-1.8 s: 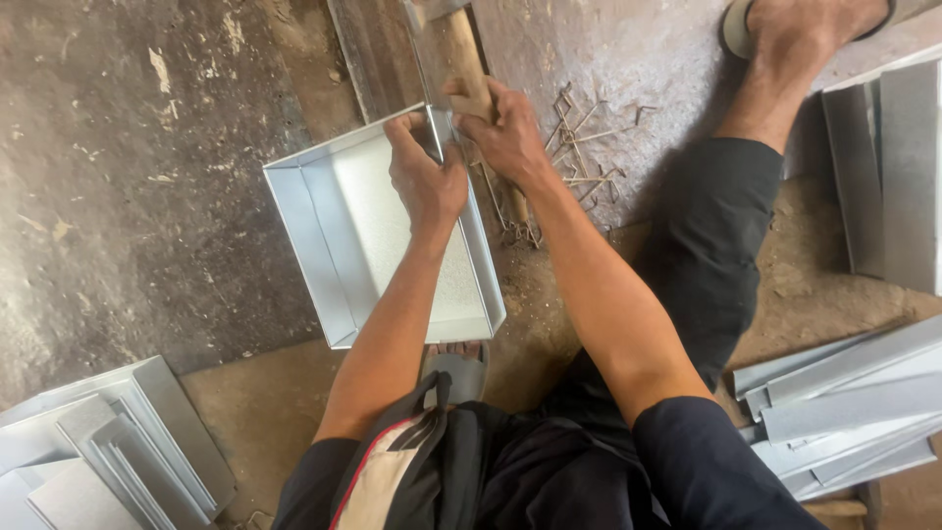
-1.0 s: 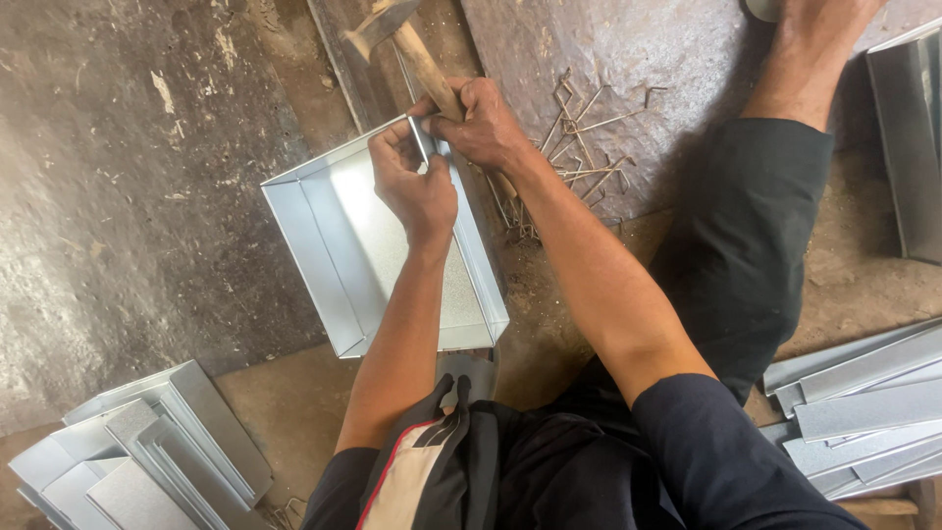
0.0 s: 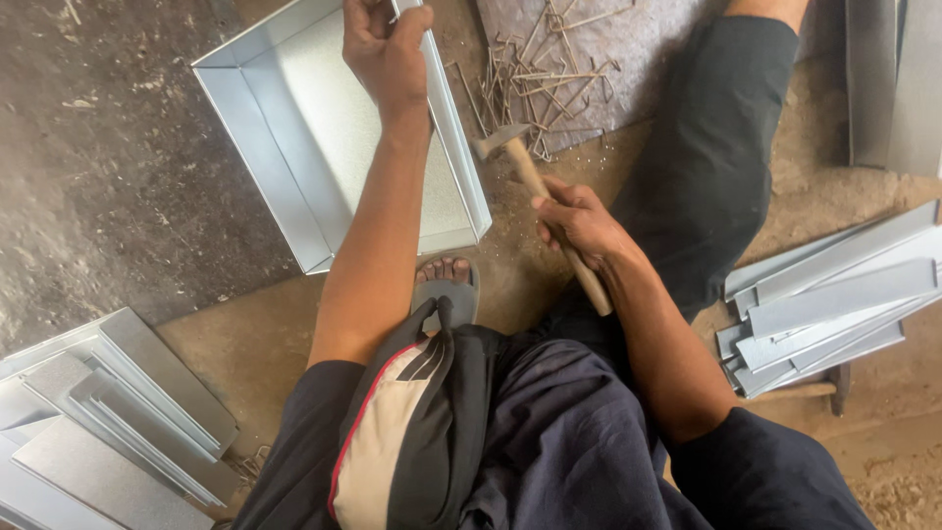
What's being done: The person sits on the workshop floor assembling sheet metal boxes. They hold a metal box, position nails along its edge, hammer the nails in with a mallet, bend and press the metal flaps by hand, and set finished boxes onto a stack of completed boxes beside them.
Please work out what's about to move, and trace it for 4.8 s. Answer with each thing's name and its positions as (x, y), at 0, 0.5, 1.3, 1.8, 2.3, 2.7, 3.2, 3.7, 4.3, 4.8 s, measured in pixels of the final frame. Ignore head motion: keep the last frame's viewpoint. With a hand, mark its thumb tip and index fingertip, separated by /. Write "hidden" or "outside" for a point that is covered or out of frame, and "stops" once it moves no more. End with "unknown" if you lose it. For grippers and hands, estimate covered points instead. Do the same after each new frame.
square sheet metal box: (341, 125) (345, 129) (344, 130) (339, 140) (341, 136) (344, 120) (341, 114) (344, 131) (371, 111) (366, 107)
wooden-handled hammer: (548, 209) (550, 214) (540, 182) (508, 183) (511, 182) (514, 147) (516, 102) (547, 296) stops
dark iron T-shaped anvil tool: hidden hidden hidden hidden hidden hidden hidden hidden (330, 396) (361, 332)
left hand: (420, 7)/outside (486, 180)/(450, 116) (487, 194)/(458, 110) (472, 183)/(454, 129) (480, 194)/(458, 117) (483, 193)/(456, 95) (490, 195)/(456, 86) (479, 183)/(449, 106) (367, 322)/(338, 306) (377, 333)/(345, 325)
right hand: (533, 202)/(522, 180) (538, 198)/(526, 181) (538, 165)/(515, 152) (480, 193)/(480, 181) (486, 192)/(488, 175) (491, 140)/(509, 163) (495, 102)/(518, 123) (487, 224)/(505, 168) (479, 196)/(487, 131) (478, 190)/(484, 128)

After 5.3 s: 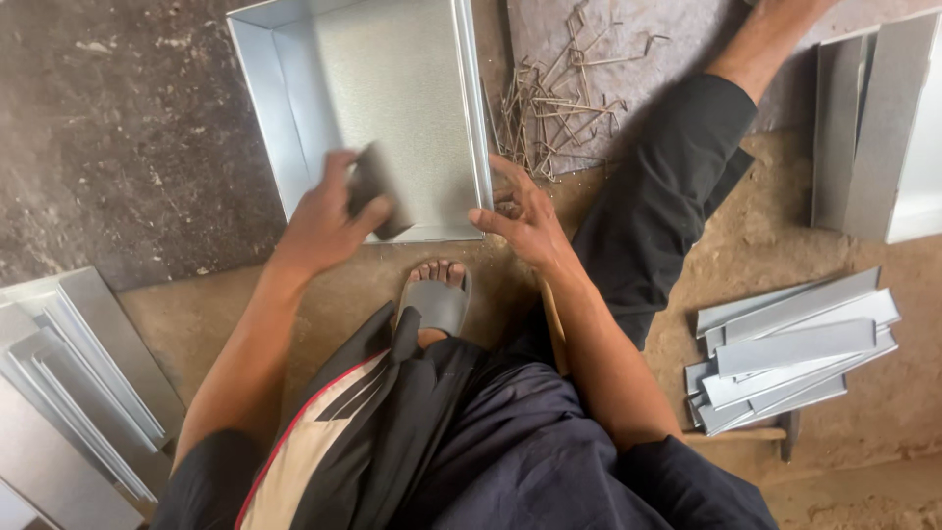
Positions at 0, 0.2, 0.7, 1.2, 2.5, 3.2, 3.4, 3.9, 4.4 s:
square sheet metal box: (365, 110) (363, 119) (360, 125) (361, 127) (376, 146) (381, 150) (377, 151) stops
wooden-handled hammer: (548, 302) (548, 302) (550, 287) (575, 238) (530, 259) (530, 259) (530, 259) (555, 222) outside
dark iron T-shaped anvil tool: (377, 191) (416, 182) (428, 195) (428, 193) (427, 219) (403, 116) (392, 123) (375, 124) (369, 125)
left hand: (390, 200)/(361, 152) (447, 186)/(424, 145) (461, 190)/(481, 135) (465, 188)/(479, 138) (460, 256)/(459, 176) (434, 141)/(438, 95) (441, 68)/(439, 45) (468, 74)/(458, 48) (471, 82)/(459, 54)
right hand: (473, 217)/(489, 156) (473, 220)/(491, 161) (512, 270)/(534, 238) (570, 257)/(558, 286) (451, 117)/(465, 56) (447, 108)/(463, 47) (459, 117)/(470, 76) (549, 217)/(560, 172) (551, 1)/outside

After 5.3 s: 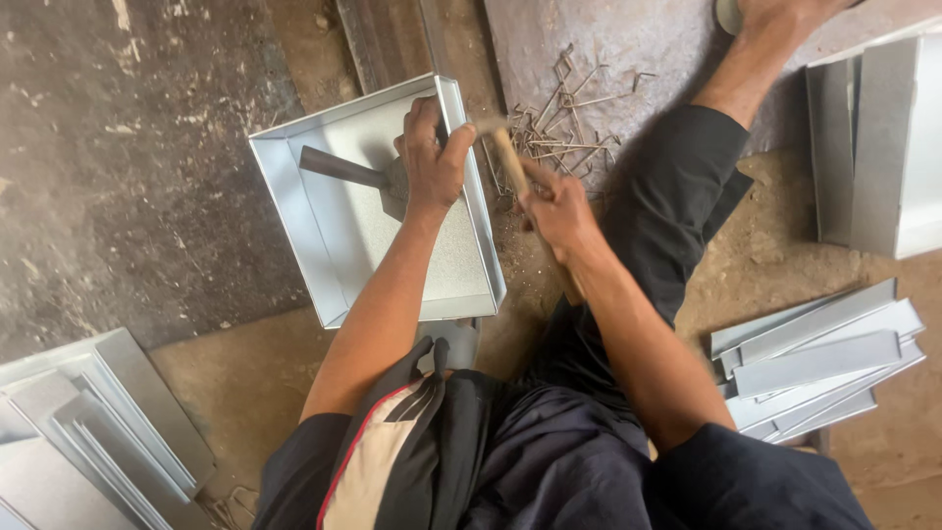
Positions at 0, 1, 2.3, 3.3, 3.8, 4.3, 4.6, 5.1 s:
square sheet metal box: (378, 203) (383, 207) (384, 200) (380, 200) (380, 205) (375, 208) (453, 188) outside
wooden-handled hammer: (530, 199) (532, 249) (549, 308) (527, 186) (540, 294) (576, 317) stops
dark iron T-shaped anvil tool: (375, 178) (358, 210) (396, 135) (386, 136) (381, 186) (315, 375) stops
left hand: (470, 132)/(461, 110) (400, 204)/(361, 176) (468, 142)/(434, 118) (452, 134)/(432, 127) (400, 161)/(400, 132) (317, 376)/(299, 360) (266, 331)/(256, 319) (447, 268)/(450, 250)
right hand: (522, 194)/(523, 155) (441, 173)/(471, 127) (522, 276)/(538, 264) (531, 222)/(536, 254) (531, 302)/(553, 288) (457, 261)/(483, 219) (558, 264)/(567, 230) outside

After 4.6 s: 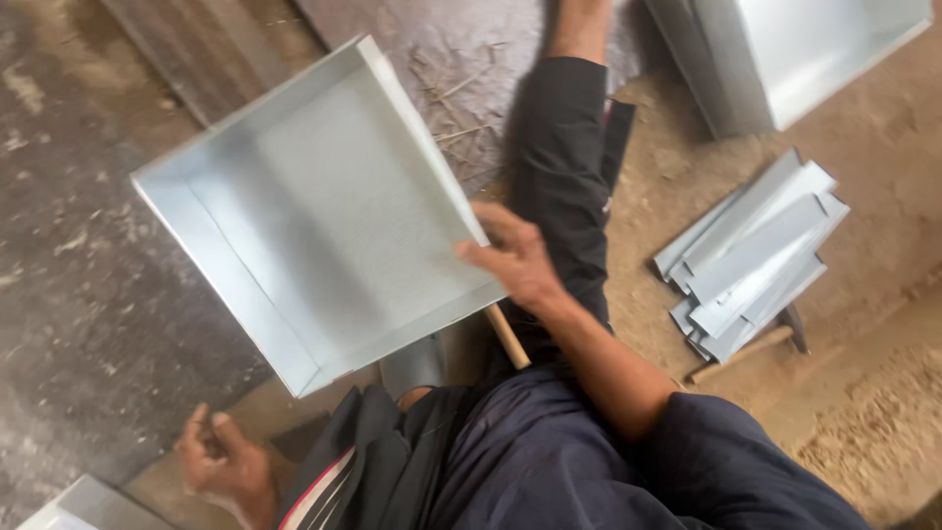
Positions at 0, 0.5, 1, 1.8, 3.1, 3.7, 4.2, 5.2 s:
square sheet metal box: (316, 218) (869, 49) (856, 50) (766, 25) stops
sheet metal panel with two folded sides: outside outside outside outside outside (265, 214) (247, 215) (250, 231)
thin bent wire pin: hidden hidden hidden hidden hidden hidden (452, 77) (415, 245)
left hand: (225, 419)/(211, 411) (367, 292)/(363, 275) (366, 293)/(363, 277) (276, 331)/(262, 314) (118, 410)/(51, 450) (381, 302)/(364, 289) (285, 330)/(275, 328) (375, 228)/(381, 238)
right hand: (470, 249)/(469, 214) (899, 62)/(886, 54) (897, 45)/(925, 40) (702, 120)/(698, 108) (547, 178)/(550, 176) (464, 121)/(464, 117) (460, 73)/(456, 67) (446, 258)/(444, 247)

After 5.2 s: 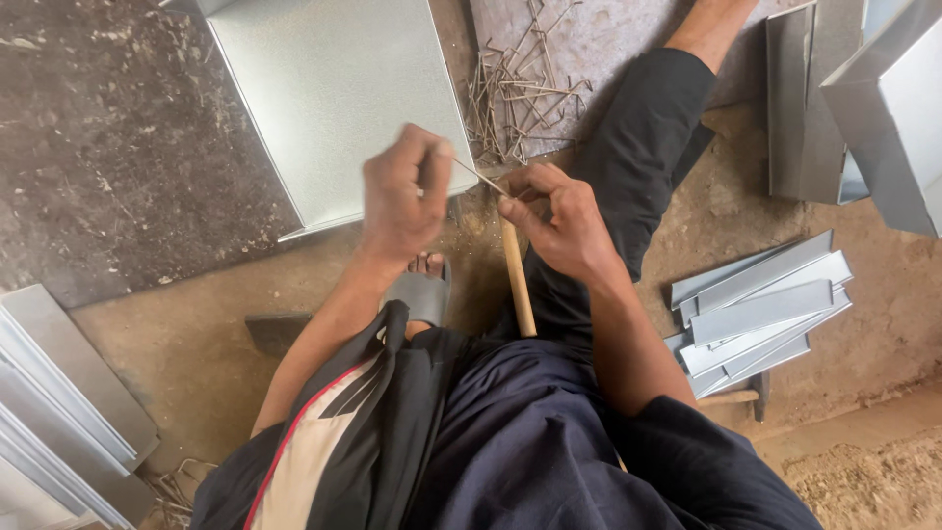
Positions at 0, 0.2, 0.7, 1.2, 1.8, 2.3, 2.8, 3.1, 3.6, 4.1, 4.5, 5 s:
thin bent wire pin: (480, 177) (503, 204) (548, 163) (550, 209) (553, 200) (567, 199) (537, 64) outside outside outside outside outside
left hand: (451, 142)/(449, 157) (485, 175)/(488, 150) (501, 216)/(506, 250) (504, 226)/(516, 218) (500, 199)/(509, 200) (479, 194)/(467, 215) (487, 106)/(474, 105) (417, 34)/(412, 38) (416, 46)/(408, 52) (414, 50)/(409, 45) (426, 40)/(412, 44) (427, 35)/(414, 30)
right hand: (503, 202)/(504, 191) (512, 194)/(513, 188) (570, 167)/(563, 169) (598, 169)/(582, 181) (618, 203)/(594, 204) (634, 167)/(602, 187) (584, 38)/(559, 53) outside outside outside outside outside

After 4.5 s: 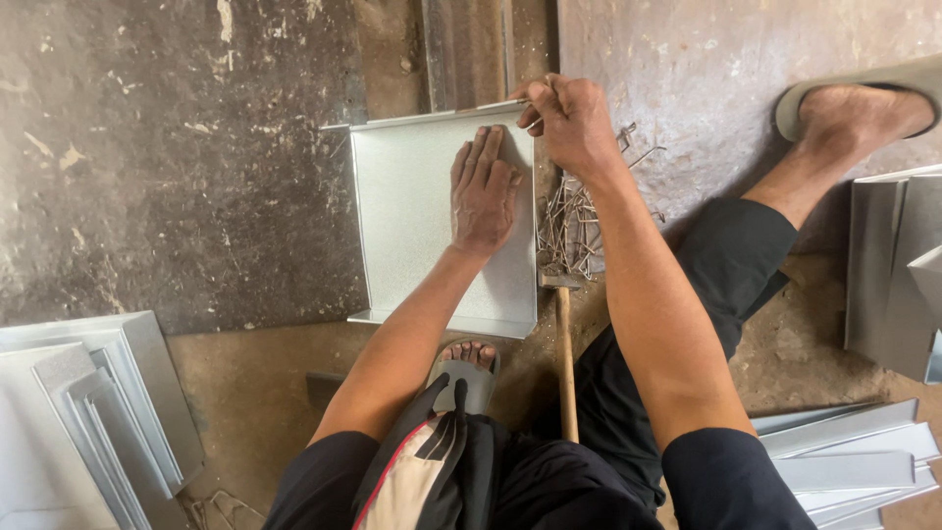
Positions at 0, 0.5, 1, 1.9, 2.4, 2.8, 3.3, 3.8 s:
sheet metal panel with two folded sides: (443, 221) (441, 223) (440, 221) (452, 251) (455, 252) (455, 251) (447, 251) (474, 254)
left hand: (522, 169)/(508, 169) (523, 166)/(513, 159) (515, 154)/(513, 149) (486, 338)/(496, 321) (495, 326)/(502, 315) (495, 324)/(503, 314) (489, 326)/(506, 318) (486, 332)/(504, 320)
right hand: (533, 82)/(517, 98) (521, 96)/(516, 120) (560, 135)/(580, 121) (562, 334)/(559, 326) (552, 318)/(548, 316) (550, 316)/(548, 313) (539, 317)/(544, 337) (611, 341)/(627, 329)

